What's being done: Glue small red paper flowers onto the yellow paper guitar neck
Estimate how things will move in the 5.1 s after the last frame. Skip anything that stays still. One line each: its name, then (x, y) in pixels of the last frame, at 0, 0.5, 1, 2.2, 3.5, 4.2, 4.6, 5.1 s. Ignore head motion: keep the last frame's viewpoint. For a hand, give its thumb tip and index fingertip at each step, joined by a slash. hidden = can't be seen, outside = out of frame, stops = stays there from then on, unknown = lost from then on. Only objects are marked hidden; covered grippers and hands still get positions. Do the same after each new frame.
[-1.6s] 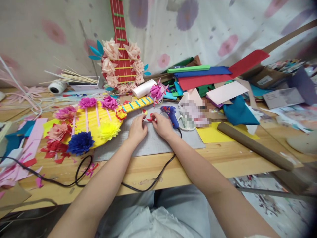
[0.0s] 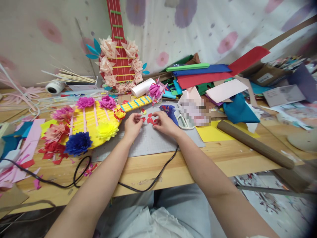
blue hot glue gun: (169, 110) (169, 110) (169, 111) (163, 115) (170, 110) stops
small red paper petal: (144, 120) (143, 119) (143, 119) (144, 119) (145, 119) (143, 118) (143, 112) (127, 122)
left hand: (143, 119)/(141, 116) (143, 119)/(140, 116) (144, 119)/(141, 116) (144, 118)/(140, 117) (145, 119)/(140, 118) (144, 117)/(136, 120) (143, 115)/(137, 113) (121, 122)/(125, 103)
right hand: (154, 126)/(151, 116) (158, 122)/(158, 120) (163, 116)/(168, 115) (159, 120)/(163, 123) (164, 113)/(168, 113) (142, 119)/(145, 118) (145, 111)/(146, 112) (127, 122)/(133, 117)

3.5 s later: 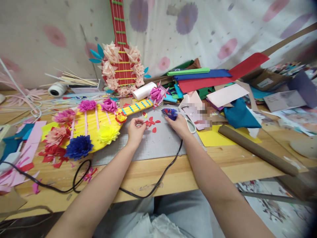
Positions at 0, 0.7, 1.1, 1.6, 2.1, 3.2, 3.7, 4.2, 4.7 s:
small red paper petal: (147, 123) (145, 122) (145, 116) (128, 126) (124, 125) (125, 125) hidden hidden hidden
left hand: (146, 123)/(141, 121) (145, 121)/(138, 123) (145, 119)/(139, 116) (122, 125)/(127, 106) (122, 118)/(128, 103) (121, 123)/(129, 107) (118, 108)/(123, 98) (123, 111)/(127, 112) (125, 102)/(127, 103)
right hand: (165, 117)/(169, 117) (143, 123)/(147, 121) (146, 115)/(148, 116) (128, 126)/(134, 121) (124, 125)/(131, 119) (126, 122)/(130, 117) (135, 116)/(138, 113) (146, 123)/(148, 121) (155, 128)/(157, 126)

